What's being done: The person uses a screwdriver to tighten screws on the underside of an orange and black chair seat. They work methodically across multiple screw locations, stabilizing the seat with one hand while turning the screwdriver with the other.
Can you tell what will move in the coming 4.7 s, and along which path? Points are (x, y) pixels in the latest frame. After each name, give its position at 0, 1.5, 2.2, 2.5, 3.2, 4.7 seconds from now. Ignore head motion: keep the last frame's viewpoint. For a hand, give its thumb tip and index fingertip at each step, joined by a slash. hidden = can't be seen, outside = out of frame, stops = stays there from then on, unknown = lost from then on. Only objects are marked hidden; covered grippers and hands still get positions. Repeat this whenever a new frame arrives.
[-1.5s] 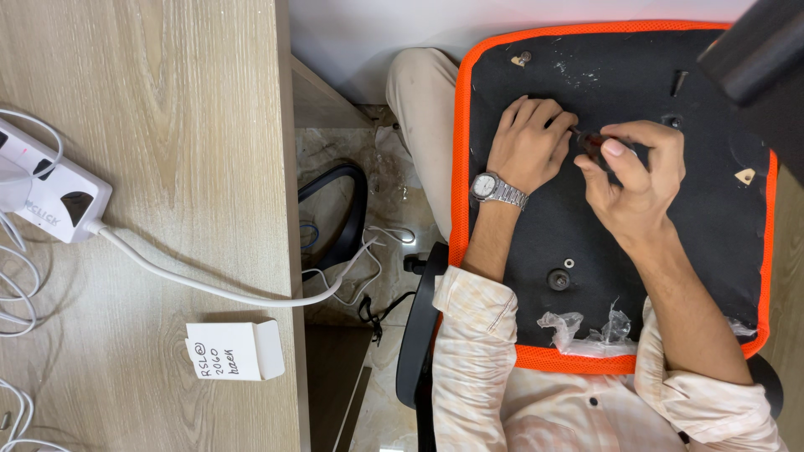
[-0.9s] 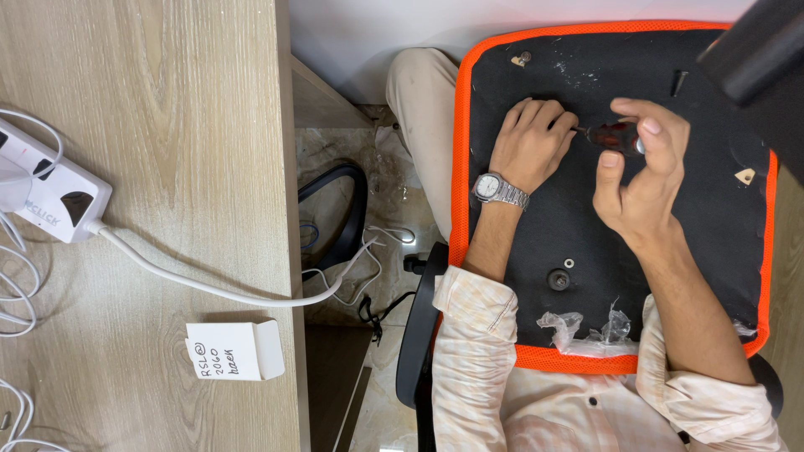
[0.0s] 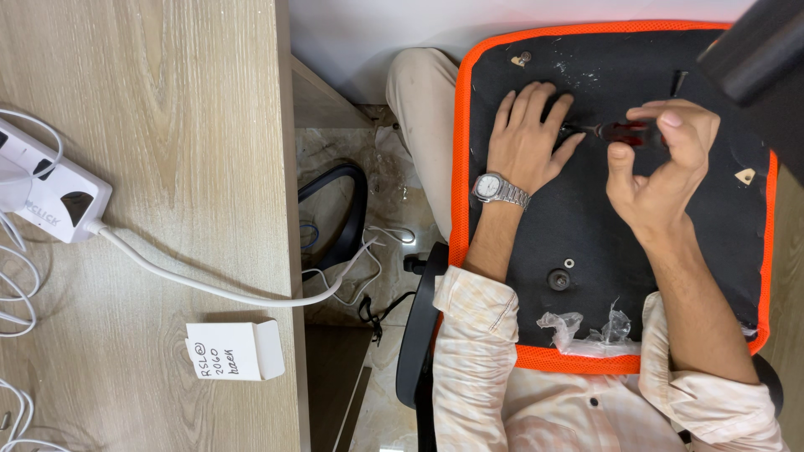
red and black screwdriver: (622, 132) (638, 126) (630, 132) (616, 139) (626, 134) (654, 128)
left hand: (581, 135)/(564, 95) (589, 142)/(555, 79) stops
right hand: (612, 144)/(665, 116) (632, 140)/(687, 108) (628, 143)/(675, 117) (610, 149)/(652, 122) (625, 143)/(670, 116) (635, 136)/(718, 111)

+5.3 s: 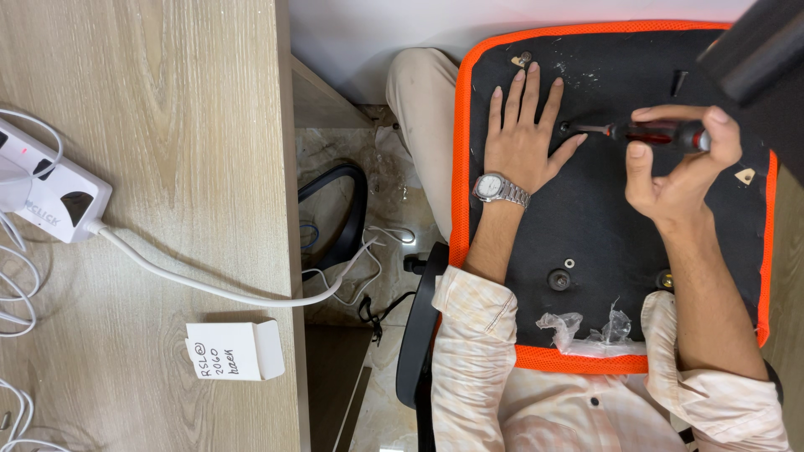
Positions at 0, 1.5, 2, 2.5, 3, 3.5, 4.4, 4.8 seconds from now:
red and black screwdriver: (644, 133) (612, 146) (589, 159) (527, 184) (577, 158) (654, 122) (675, 120) (660, 128)
left hand: (584, 135)/(558, 81) (582, 136)/(557, 81) (577, 136)/(557, 81) (581, 132)/(558, 82) (577, 134)/(559, 82) (579, 131)/(575, 91) (573, 127)/(567, 114) (554, 136)/(578, 115)
right hand: (633, 143)/(707, 117) (605, 153)/(643, 132) (571, 169)/(594, 160) (519, 197)/(499, 195) (565, 164)/(566, 159) (651, 132)/(715, 106) (686, 132)/(749, 118) (657, 133)/(730, 119)

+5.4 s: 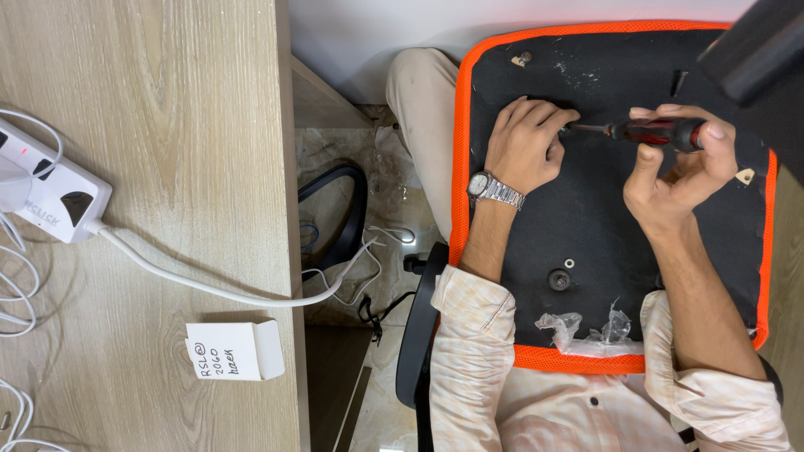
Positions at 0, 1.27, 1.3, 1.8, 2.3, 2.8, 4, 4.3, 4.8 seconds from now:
red and black screwdriver: (643, 131) (654, 124) (654, 124) (649, 129) (649, 128) (645, 130) (627, 133) (621, 135) (614, 140)
left hand: (550, 138)/(573, 114) (554, 136)/(574, 117) (554, 136)/(574, 117) (554, 137)/(573, 119) (554, 137)/(573, 118) (554, 138)/(574, 118) (568, 129)/(569, 118) (567, 129)/(569, 117) (583, 134)/(556, 79)
right hand: (644, 136)/(708, 125) (649, 129)/(720, 114) (650, 129)/(721, 116) (648, 134)/(711, 126) (651, 128)/(715, 121) (643, 137)/(705, 126) (621, 141)/(661, 126) (614, 145)/(665, 123) (611, 149)/(655, 126)

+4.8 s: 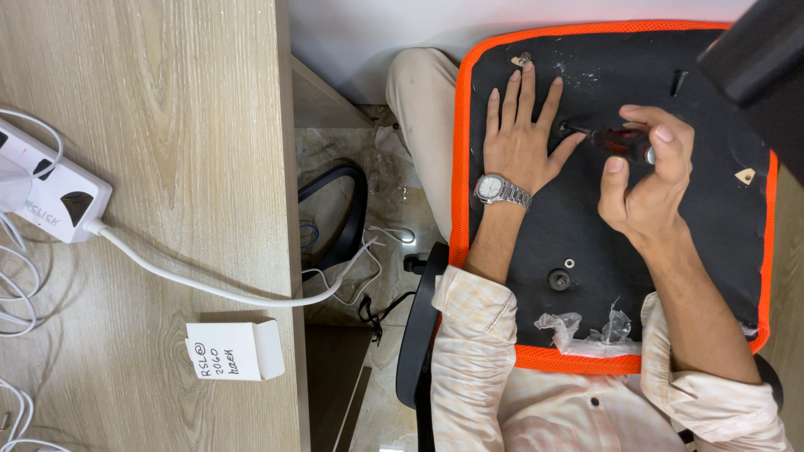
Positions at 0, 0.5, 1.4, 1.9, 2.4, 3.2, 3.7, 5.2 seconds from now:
red and black screwdriver: (614, 141) (613, 139) (606, 147) (603, 156) (573, 182) (577, 165) (579, 159) (608, 152)
left hand: (583, 135)/(557, 79) (593, 151)/(555, 80) unknown
right hand: (611, 149)/(656, 126) (611, 149)/(652, 127) (603, 156)/(634, 142) (584, 163)/(630, 147) (543, 182)/(571, 164) (562, 168)/(548, 178) (564, 166)/(563, 172) (592, 158)/(613, 153)

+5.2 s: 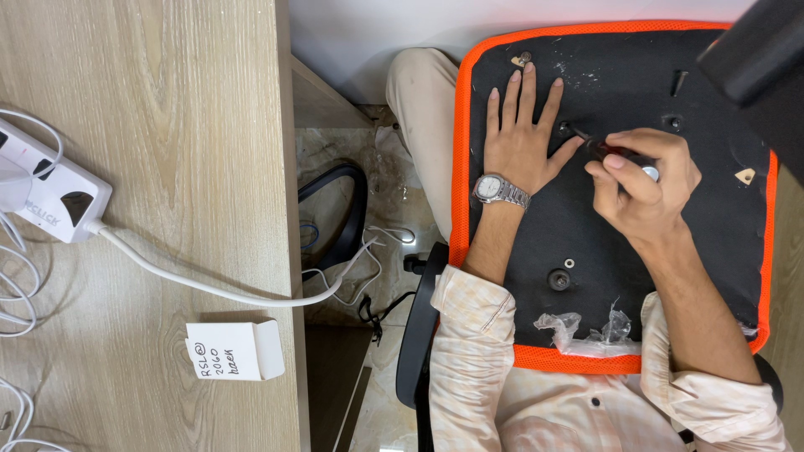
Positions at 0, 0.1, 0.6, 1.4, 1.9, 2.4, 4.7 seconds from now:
red and black screwdriver: (608, 152) (605, 152) (601, 156) (568, 150) (584, 198) (584, 198) (739, 111)
right hand: (592, 158)/(613, 152) (586, 156)/(609, 153) (579, 155)/(590, 163) (581, 159)/(569, 155) (569, 158)/(560, 122) (568, 217)/(562, 153) (758, 130)/(778, 96)

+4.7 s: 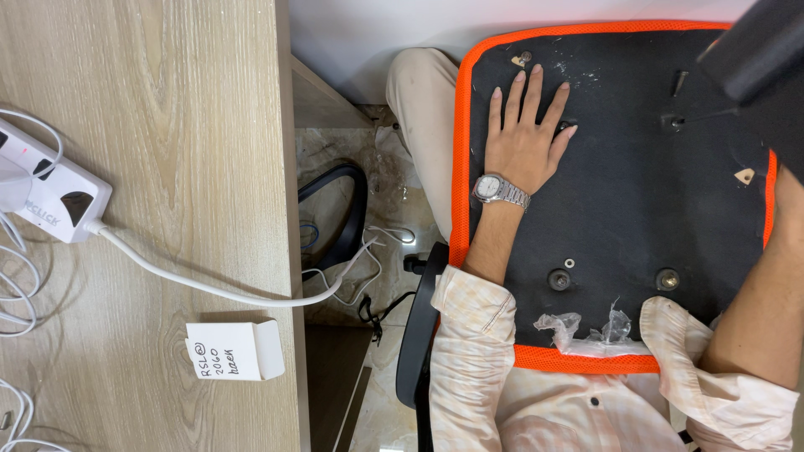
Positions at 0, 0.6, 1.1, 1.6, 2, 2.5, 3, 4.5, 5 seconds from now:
right hand: (758, 130)/(777, 96) (757, 127)/(774, 95) (755, 125)/(768, 94) (756, 121)/(765, 93) (756, 122)/(764, 95) (751, 123)/(756, 97) (752, 121)/(751, 97) stops

